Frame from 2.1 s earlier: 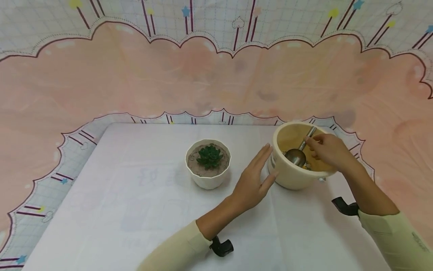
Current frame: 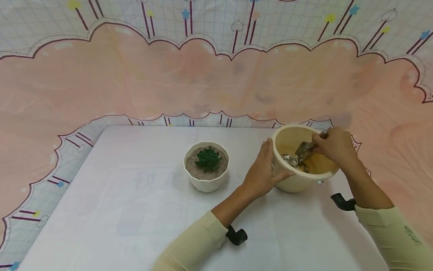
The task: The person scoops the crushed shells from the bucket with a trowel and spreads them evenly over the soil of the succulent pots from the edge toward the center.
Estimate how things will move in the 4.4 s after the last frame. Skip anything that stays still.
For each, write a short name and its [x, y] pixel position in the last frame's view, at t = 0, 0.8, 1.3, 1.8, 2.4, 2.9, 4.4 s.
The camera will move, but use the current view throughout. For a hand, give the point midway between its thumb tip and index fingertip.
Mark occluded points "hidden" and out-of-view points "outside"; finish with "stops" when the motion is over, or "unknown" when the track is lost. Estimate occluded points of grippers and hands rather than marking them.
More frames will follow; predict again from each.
metal scoop trowel: [308, 149] [301, 148] [298, 147] [303, 150] [297, 147] [292, 148] [296, 153]
right hand: [311, 143] [306, 139] [300, 137] [308, 141] [299, 136] [293, 138] [299, 141]

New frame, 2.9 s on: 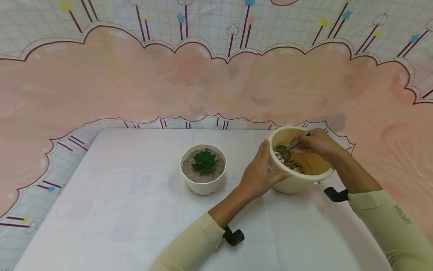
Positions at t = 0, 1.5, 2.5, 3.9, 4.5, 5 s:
metal scoop trowel: [288, 150] [291, 154] [296, 144] [316, 137] [306, 135] [275, 137]
left hand: [273, 156] [274, 155] [272, 155] [273, 155] [269, 154] [237, 150]
right hand: [288, 139] [295, 142] [312, 134] [333, 136] [325, 134] [293, 131]

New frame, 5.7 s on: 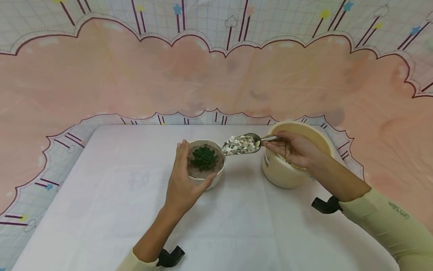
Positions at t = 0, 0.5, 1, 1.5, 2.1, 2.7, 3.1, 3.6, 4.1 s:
metal scoop trowel: [250, 142] [246, 146] [243, 146] [242, 144] [240, 143] stops
right hand: [269, 134] [264, 134] [259, 134] [258, 132] [257, 131] stops

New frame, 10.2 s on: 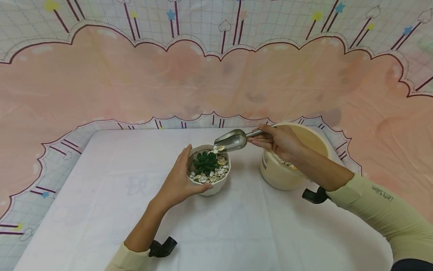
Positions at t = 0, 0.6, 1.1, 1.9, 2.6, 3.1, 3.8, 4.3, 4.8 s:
metal scoop trowel: [236, 139] [239, 140] [281, 123] [287, 138] [284, 143] [285, 144] [286, 146] [290, 147] [296, 149]
left hand: [197, 165] [197, 165] [201, 159] [263, 159] [272, 156] stops
right hand: [251, 128] [254, 128] [298, 109] [284, 127] [276, 135] [278, 136] [281, 138] [283, 139] [289, 139]

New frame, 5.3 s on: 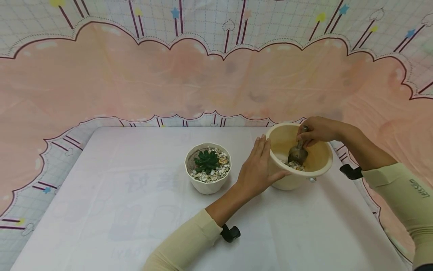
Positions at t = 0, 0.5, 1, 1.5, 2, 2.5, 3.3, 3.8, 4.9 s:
metal scoop trowel: [298, 151] [300, 155] [300, 157] [297, 160] [291, 160] [290, 160] [286, 157] [287, 153] [293, 143]
right hand: [292, 140] [294, 144] [297, 144] [293, 148] [290, 149] [287, 151] [286, 147] [292, 142] [306, 132]

